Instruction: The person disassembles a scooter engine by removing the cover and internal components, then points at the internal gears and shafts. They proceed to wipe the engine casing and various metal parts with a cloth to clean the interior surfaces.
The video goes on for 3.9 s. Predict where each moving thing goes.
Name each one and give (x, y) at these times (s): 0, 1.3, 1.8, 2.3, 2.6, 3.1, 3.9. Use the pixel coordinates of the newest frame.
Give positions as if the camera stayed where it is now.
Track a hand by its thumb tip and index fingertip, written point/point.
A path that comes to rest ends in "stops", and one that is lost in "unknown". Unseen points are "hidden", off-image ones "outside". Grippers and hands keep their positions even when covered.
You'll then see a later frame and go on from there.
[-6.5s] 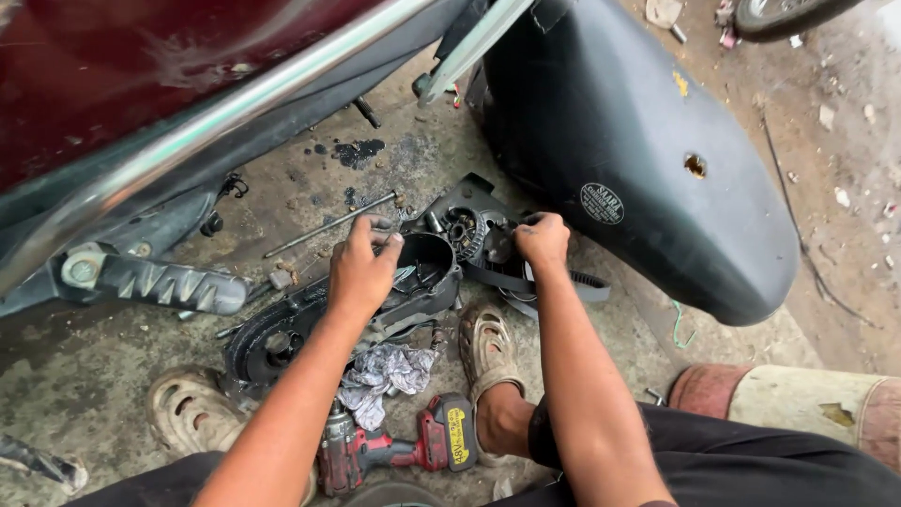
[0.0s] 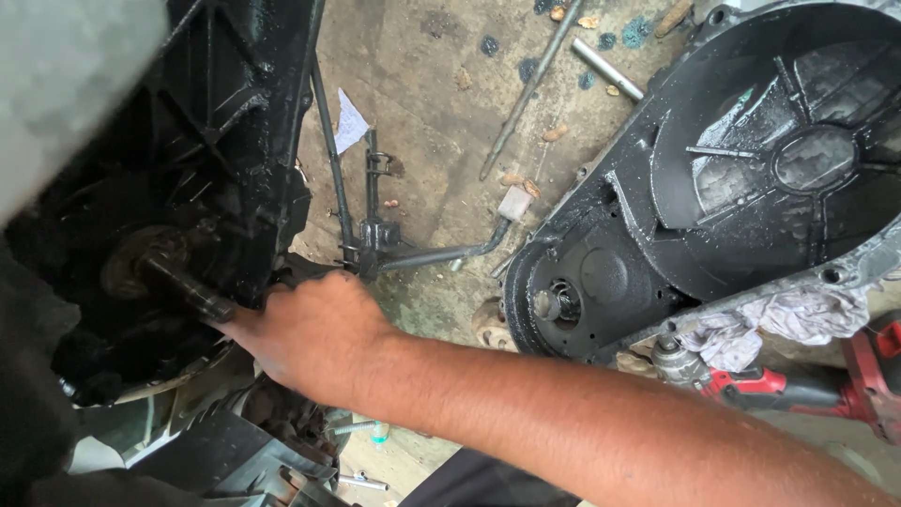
right hand: (273, 345)/(191, 295) (271, 297)/(196, 245) (284, 330)/(228, 237) (309, 345)/(258, 234) (322, 332)/(261, 234) (310, 346)/(236, 293) (359, 350)/(252, 307)

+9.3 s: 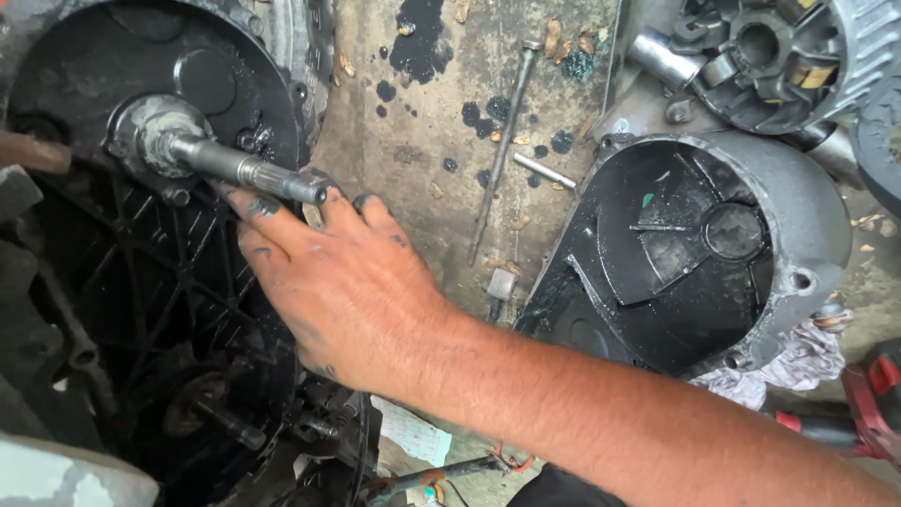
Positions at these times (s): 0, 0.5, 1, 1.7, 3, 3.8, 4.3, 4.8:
grease-stained white rag: (781, 366) (781, 366) (781, 366) (781, 366) (781, 366) (781, 366) (781, 366) (647, 329)
right hand: (318, 317)/(262, 236) (337, 360)/(282, 261) outside outside unknown

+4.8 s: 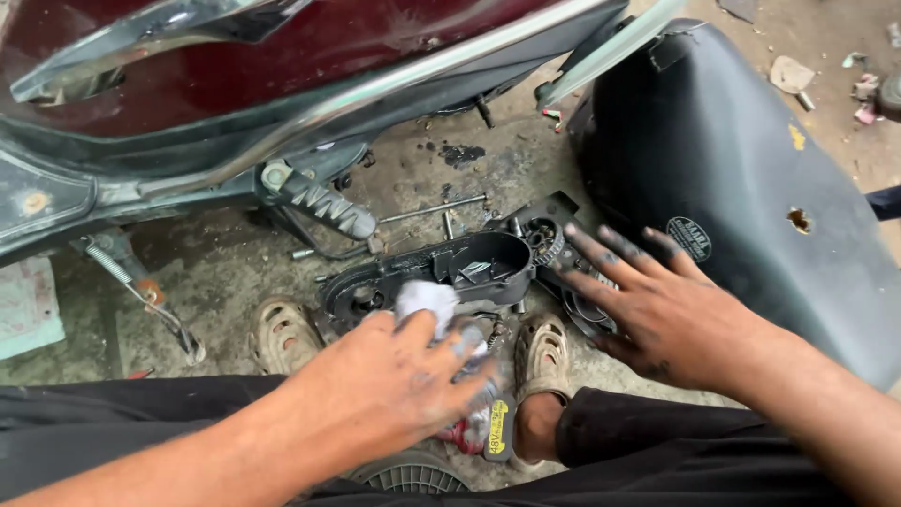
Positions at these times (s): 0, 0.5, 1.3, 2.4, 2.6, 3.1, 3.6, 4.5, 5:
grease-stained white rag: (429, 313) (421, 322) (426, 415) (426, 343) (431, 339) (446, 329) (464, 316) (431, 222) (457, 262)
left hand: (439, 389)/(475, 348) (437, 384)/(551, 398) (397, 430)/(400, 413) (400, 354)/(398, 341) (404, 307)/(420, 300) (414, 304)/(427, 293) (414, 356)/(446, 299) (437, 256)/(482, 220) (428, 230)/(516, 241)
right hand: (596, 340)/(564, 260) (600, 368)/(562, 286) (578, 397)/(539, 323) (588, 402)/(557, 330) (589, 396)/(554, 327) (586, 399)/(552, 331) (598, 361)/(562, 282) (574, 380)/(524, 299) (559, 423)/(499, 378)

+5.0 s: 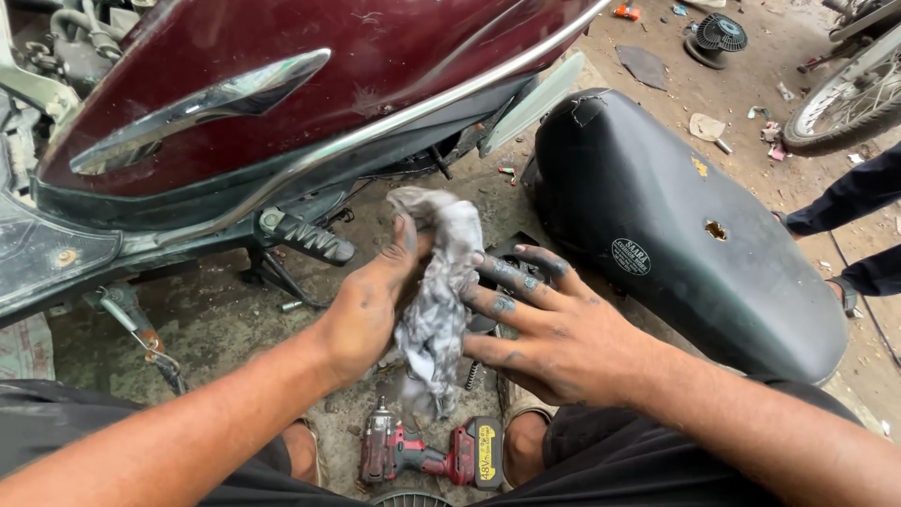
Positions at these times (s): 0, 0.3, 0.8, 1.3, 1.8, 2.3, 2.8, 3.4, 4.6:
grease-stained white rag: (436, 296) (456, 277) (451, 262) (505, 251) (558, 288) (518, 287) (497, 253) (502, 270) (488, 275)
left hand: (397, 215)/(466, 233) (434, 263)/(442, 227) (456, 291)/(444, 225) (400, 229)/(344, 133) (464, 247)/(485, 258) (473, 251)/(480, 267) (452, 228)/(456, 211) (462, 262)/(424, 273) (408, 273)/(391, 267)
right hand: (518, 375)/(463, 335) (514, 365)/(497, 335) (482, 348)/(495, 233) (651, 249)/(628, 205) (601, 241)/(593, 185) (573, 249)/(561, 200) (580, 234)/(572, 193) (583, 244)/(573, 223) (589, 263)/(575, 211)

